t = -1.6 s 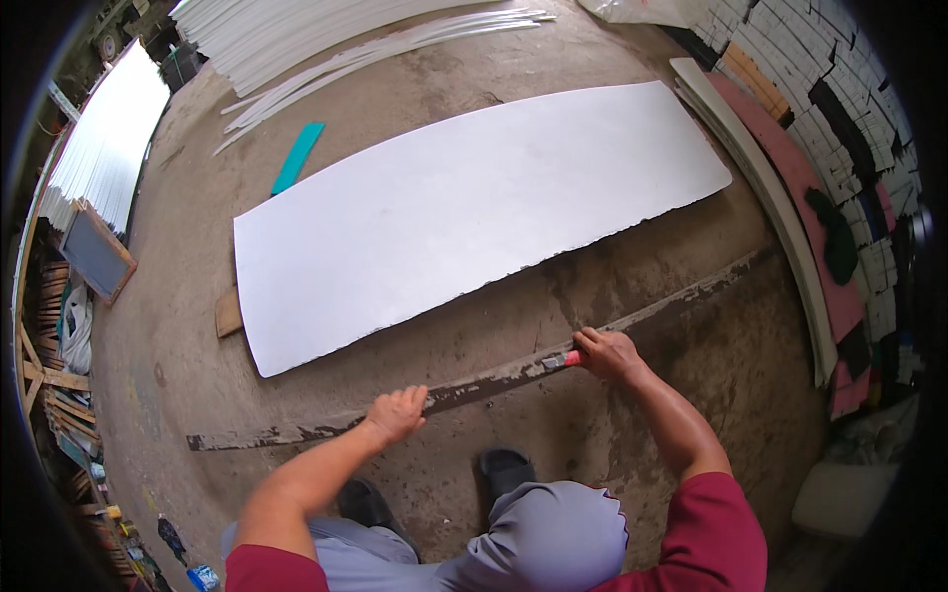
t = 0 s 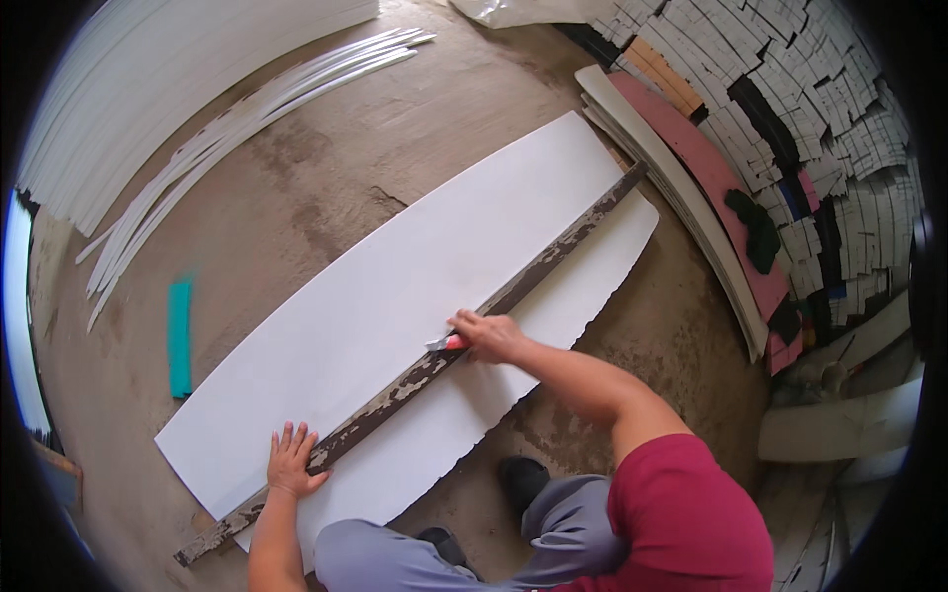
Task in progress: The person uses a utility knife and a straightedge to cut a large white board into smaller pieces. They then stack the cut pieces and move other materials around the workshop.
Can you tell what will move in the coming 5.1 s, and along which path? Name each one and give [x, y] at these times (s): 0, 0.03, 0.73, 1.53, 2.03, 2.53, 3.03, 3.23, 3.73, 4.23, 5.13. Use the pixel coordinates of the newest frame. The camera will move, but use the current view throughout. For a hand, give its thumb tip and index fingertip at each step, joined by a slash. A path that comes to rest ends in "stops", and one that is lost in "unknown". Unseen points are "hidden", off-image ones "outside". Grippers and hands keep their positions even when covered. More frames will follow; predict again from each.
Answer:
red utility knife: [450, 342] [461, 329] [513, 297] [592, 292] [584, 285] [519, 284] [507, 273] [506, 272] [515, 261] [523, 254] [529, 254]
long straightedge with peeling paint: [437, 360] [440, 355] [462, 321] [471, 325] [463, 321] [475, 315] [470, 309] [470, 308] [393, 379] [385, 399] [389, 397]
large white board: [415, 329] [415, 329] [415, 329] [460, 304] [455, 302] [357, 382] stops
left hand: [328, 475]/[314, 434] [327, 473]/[313, 433] [317, 468]/[306, 429] [313, 463]/[305, 428] [311, 466]/[302, 429] [309, 464]/[293, 428] [307, 464]/[287, 438] [311, 466]/[291, 441] [329, 456]/[304, 431] [341, 460]/[318, 436] [341, 460]/[320, 435]
right hand: [470, 355]/[452, 324] [479, 349]/[462, 315] [518, 312]/[515, 269] [568, 292]/[598, 294] [565, 287]/[595, 288] [530, 301]/[531, 261] [518, 289]/[512, 263] [517, 286]/[511, 262] [521, 272]/[518, 256] [529, 258]/[526, 249] [536, 257]/[532, 244]

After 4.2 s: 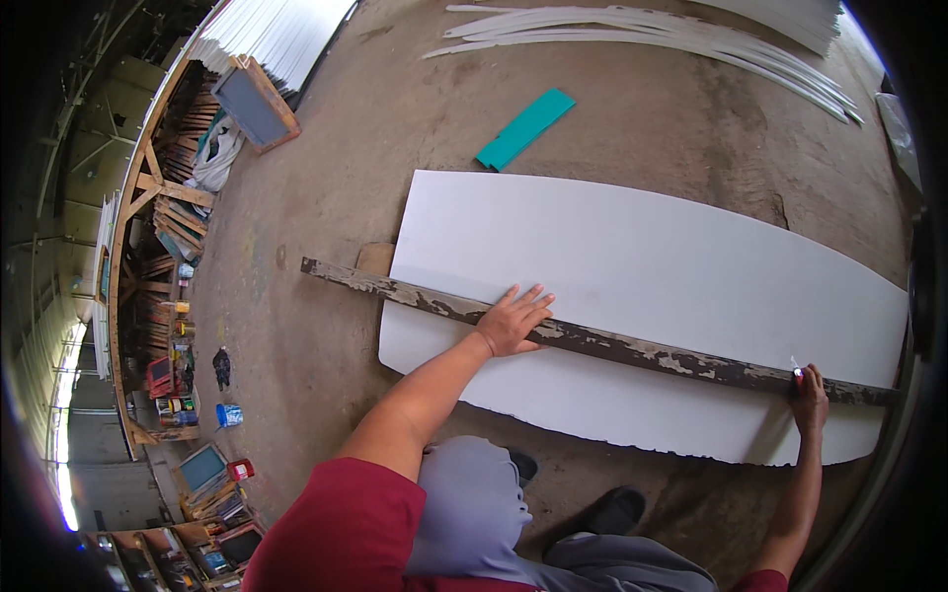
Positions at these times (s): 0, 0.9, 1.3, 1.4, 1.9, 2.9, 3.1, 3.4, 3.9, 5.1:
red utility knife: [798, 373] [799, 377] [799, 377] [799, 377] [799, 380] [786, 380] [786, 377] [786, 381] [791, 381] [678, 349]
long straightedge with peeling paint: [622, 349] [624, 351] [622, 350] [620, 350] [618, 353] [712, 375] [713, 373] [700, 376] [714, 375] [639, 371]
left hand: [537, 346]/[547, 313] [535, 346]/[550, 314] [538, 345]/[550, 314] [538, 346]/[548, 314] [534, 348]/[547, 317] [522, 296]/[521, 264] [520, 295]/[519, 264] unknown
right hand: [798, 380]/[803, 371] [800, 385]/[807, 373] [798, 386]/[806, 373] [798, 386]/[806, 373] [799, 389]/[806, 376] [771, 406]/[794, 379] [777, 402]/[795, 379] [773, 408]/[794, 380] [780, 409]/[797, 376] [684, 351]/[693, 344]

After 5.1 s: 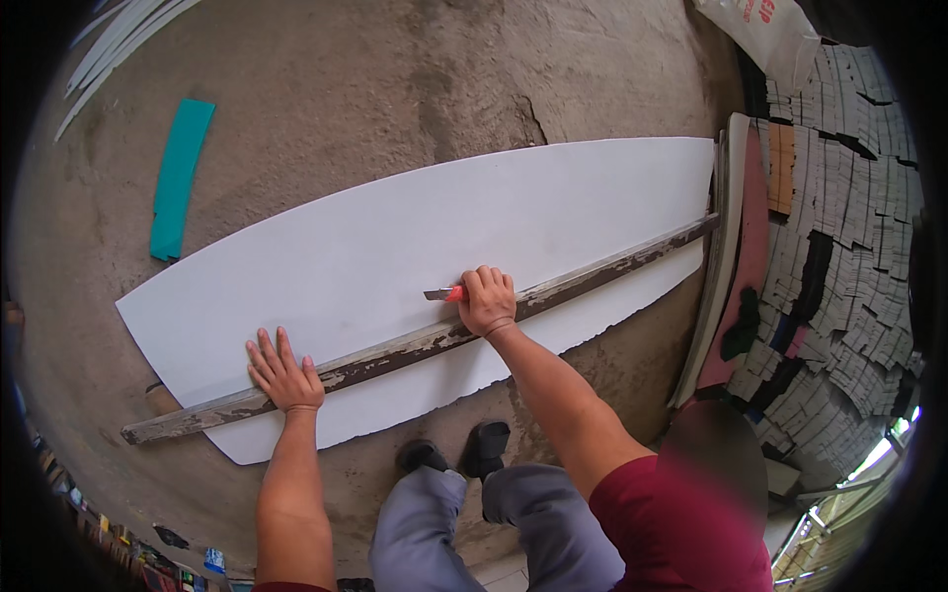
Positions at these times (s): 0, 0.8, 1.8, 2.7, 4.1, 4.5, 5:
red utility knife: [453, 295] [461, 291] [407, 296] [203, 395] [429, 322] [414, 326] [483, 306]
long straightedge with peeling paint: [430, 342] [398, 355] [302, 380] hidden [408, 319] [402, 343] [446, 329]
left hand: [303, 358]/[277, 328] [322, 355]/[293, 325] [159, 403]/[152, 416] unknown
right hand: [460, 291]/[466, 284] [463, 298]/[462, 286] [404, 303]/[406, 291] [219, 401]/[219, 392] [459, 325]/[456, 316] [446, 327]/[444, 319] [512, 309]/[506, 296]

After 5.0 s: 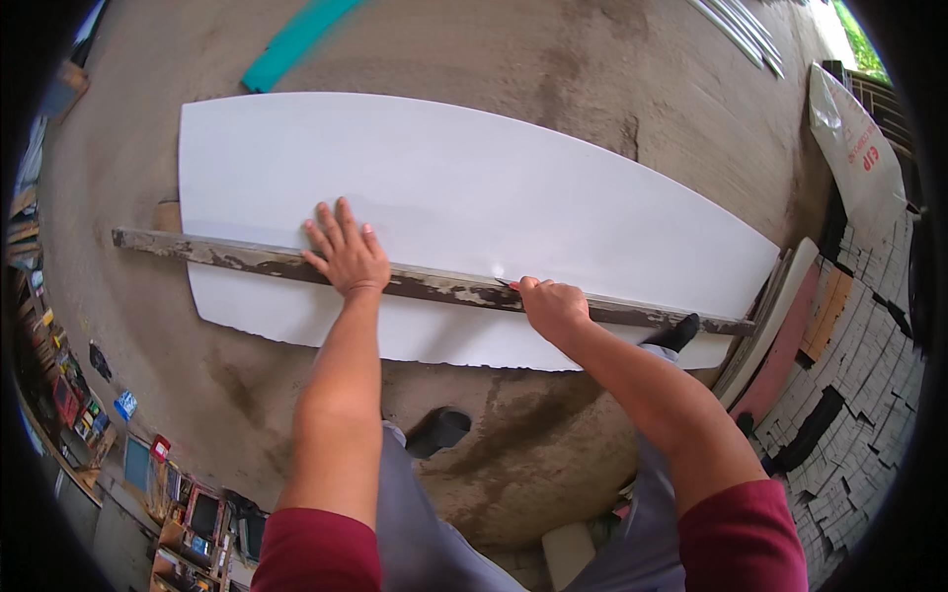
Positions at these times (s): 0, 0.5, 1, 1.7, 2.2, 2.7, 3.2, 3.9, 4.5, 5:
red utility knife: [512, 286] [597, 301] [657, 311] [704, 323] [741, 329] [702, 283] [557, 255] [555, 254] [551, 252] [537, 270]
long straightedge with peeling paint: [467, 290] [494, 301] [508, 309] [522, 329] [525, 345] [509, 317] [466, 294] [465, 291] [458, 288] [446, 262]
left hand: [363, 227]/[339, 200] [342, 227]/[322, 201] [318, 227]/[301, 203] [295, 229]/[274, 204] [261, 227]/[242, 208] [308, 230]/[295, 203] [359, 228]/[342, 197] unknown
right hand: [538, 301]/[538, 287] [615, 311]/[619, 305] [670, 321]/[674, 316] [718, 331]/[718, 325] [753, 337]/[750, 331] [701, 288]/[706, 283] [556, 273]/[567, 261] [557, 268]/[567, 261] [554, 265]/[563, 258] [544, 270]/[554, 261]

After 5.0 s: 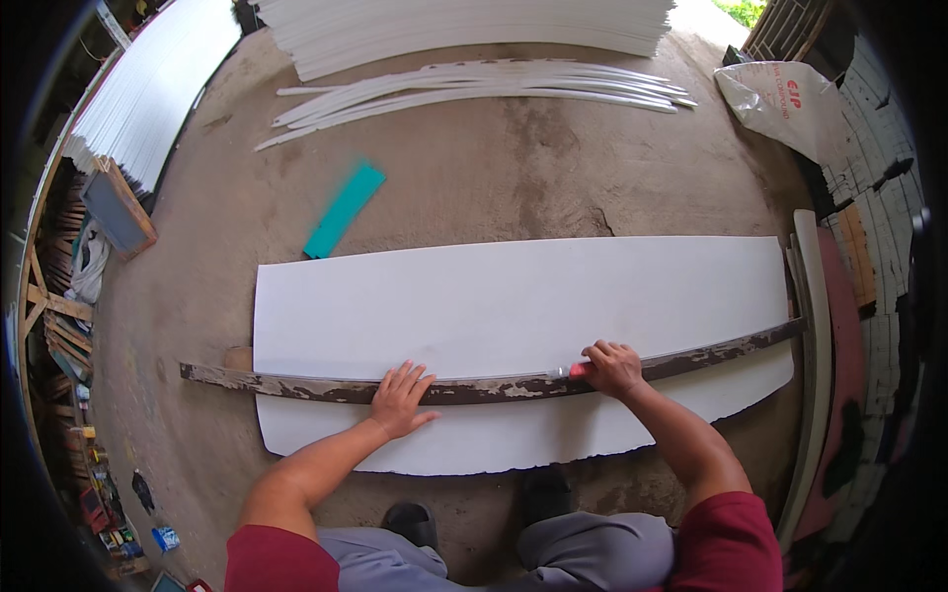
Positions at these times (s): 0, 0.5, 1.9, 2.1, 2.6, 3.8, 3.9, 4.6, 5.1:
red utility knife: [576, 370] [588, 315] [464, 356] [446, 365] [280, 383] [295, 397] [275, 398] [304, 398] [264, 397]
long straightedge with peeling paint: [496, 389] [504, 309] [418, 231] stops
large white board: [504, 355] [504, 355] [466, 353] [458, 350] [389, 375] [382, 377] [377, 379] [377, 382] [365, 385]
left hand: [438, 414]/[430, 374] [420, 336]/[415, 302] [312, 373]/[283, 360] [279, 380]/[260, 384] [253, 388]/[264, 395] [261, 406]/[269, 408] [260, 406]/[268, 409] [262, 411]/[270, 411] [255, 406]/[262, 407]
right hand: [582, 368]/[588, 355] [592, 309]/[596, 282] [471, 355]/[468, 333] [453, 368]/[454, 349] [298, 392]/[294, 377] [314, 406]/[308, 392] [294, 407]/[289, 393] [326, 404]/[319, 393] [284, 405]/[277, 391]

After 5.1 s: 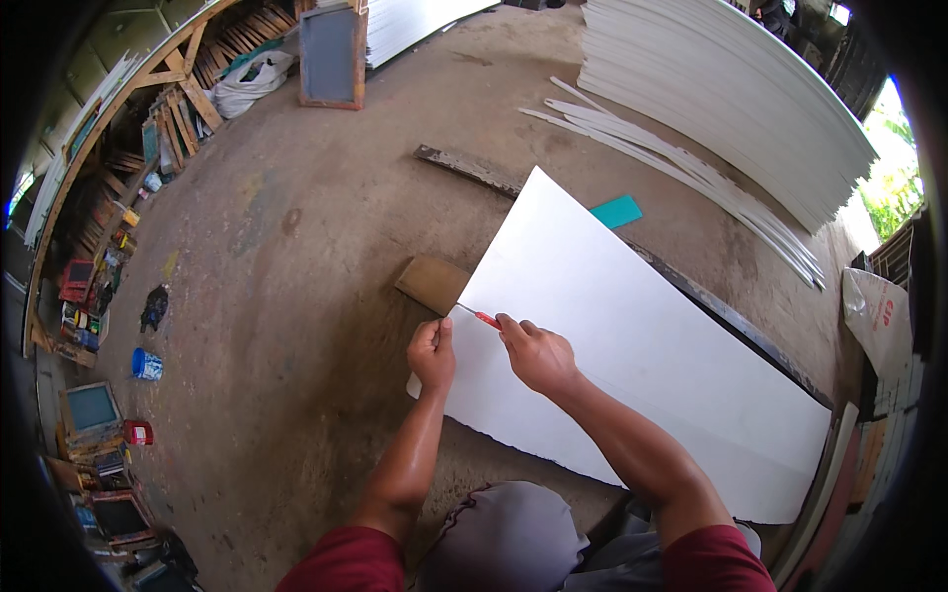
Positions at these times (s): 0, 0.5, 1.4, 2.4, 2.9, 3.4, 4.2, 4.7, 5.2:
red utility knife: [486, 318] [513, 331] [532, 342] [509, 341] [510, 343] [573, 372] [537, 371] [592, 394] [573, 391]
large white board: [625, 358] [628, 361] [641, 390] [629, 379] [628, 381] [630, 387] [618, 386] [610, 385] [610, 392]
left hand: [448, 319]/[446, 324] [453, 320]/[450, 323] [474, 320]/[461, 331] [468, 319]/[461, 324] [464, 320]/[458, 323] [504, 367]/[476, 356] [498, 385]/[473, 359] [489, 379]/[468, 350] [531, 405]/[504, 376]
right hand: [508, 337]/[505, 320] [535, 347]/[532, 338] [547, 353]/[549, 351] [543, 356]/[515, 338] [542, 360]/[517, 343] [606, 386]/[579, 372] [568, 384]/[540, 369] [620, 405]/[598, 392] [601, 404]/[579, 388]

